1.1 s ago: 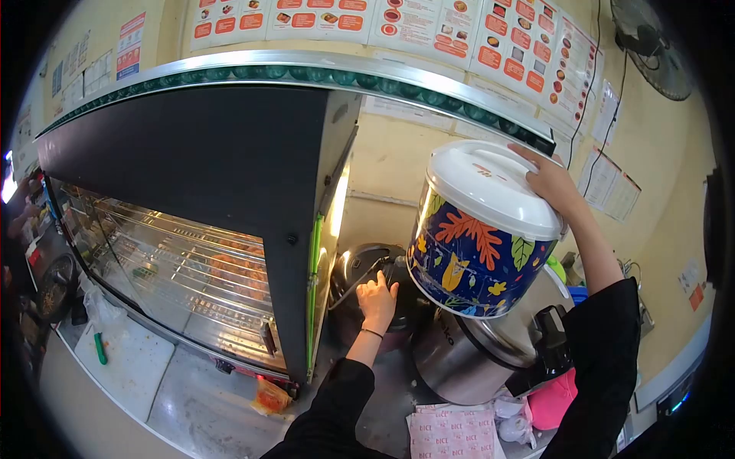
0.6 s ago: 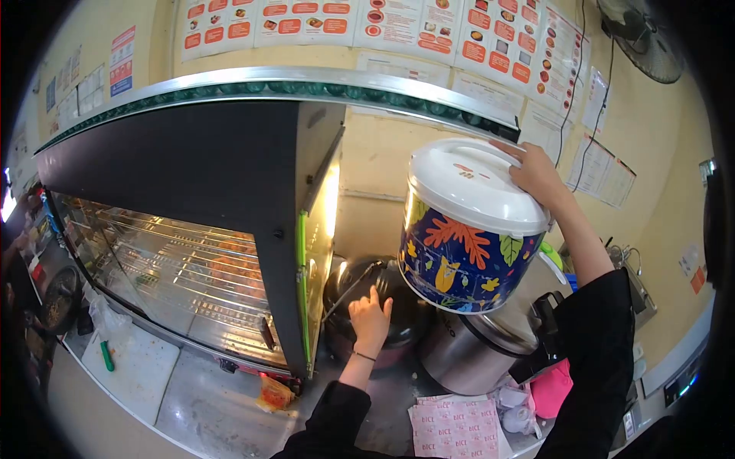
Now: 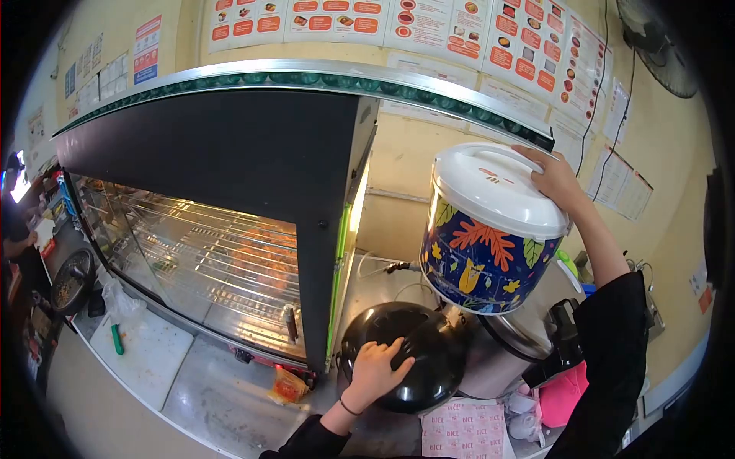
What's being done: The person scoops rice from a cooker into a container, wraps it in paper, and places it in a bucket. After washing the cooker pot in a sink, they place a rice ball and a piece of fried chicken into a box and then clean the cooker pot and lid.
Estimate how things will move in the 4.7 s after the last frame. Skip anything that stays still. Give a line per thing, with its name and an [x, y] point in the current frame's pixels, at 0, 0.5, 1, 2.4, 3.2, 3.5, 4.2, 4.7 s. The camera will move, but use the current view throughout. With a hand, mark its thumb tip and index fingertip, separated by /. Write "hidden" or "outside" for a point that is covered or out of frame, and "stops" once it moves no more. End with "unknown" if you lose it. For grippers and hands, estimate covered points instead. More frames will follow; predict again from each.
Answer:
blue leaf-patterned rice cooker with white lid: [491, 232] [460, 199] [418, 238] [429, 265] [432, 259] [435, 263] [470, 303] [426, 276]
pink rice cooker with black lid: [402, 356] [392, 380] [393, 371] [457, 361] [457, 361] [457, 361] [414, 373] [406, 360]
left hand: [411, 359]/[401, 339] [409, 391]/[392, 367] [406, 393]/[392, 365] [405, 146]/[425, 153] [459, 176]/[455, 161] [469, 193]/[465, 176] [412, 392]/[414, 365] [409, 277]/[400, 255]
right hand: [540, 176]/[519, 146] [488, 138]/[477, 123] [432, 206]/[428, 191] [558, 224]/[554, 199] outside/[629, 450] outside/[581, 453] [435, 435]/[464, 408] outside

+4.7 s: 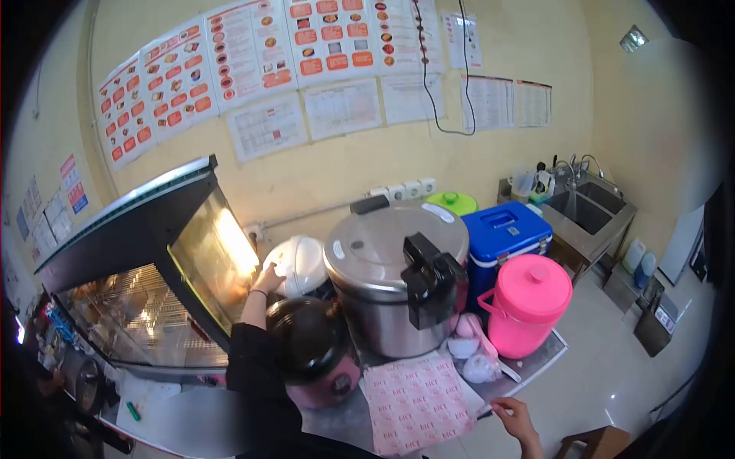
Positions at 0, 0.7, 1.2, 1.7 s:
left hand: [286, 277]/[275, 264] [287, 256]/[281, 240] [266, 212]/[258, 211] [288, 215]/[283, 212]
right hand: [491, 409]/[490, 402] [299, 273]/[298, 260] [294, 205]/[296, 190] [325, 180]/[320, 162]

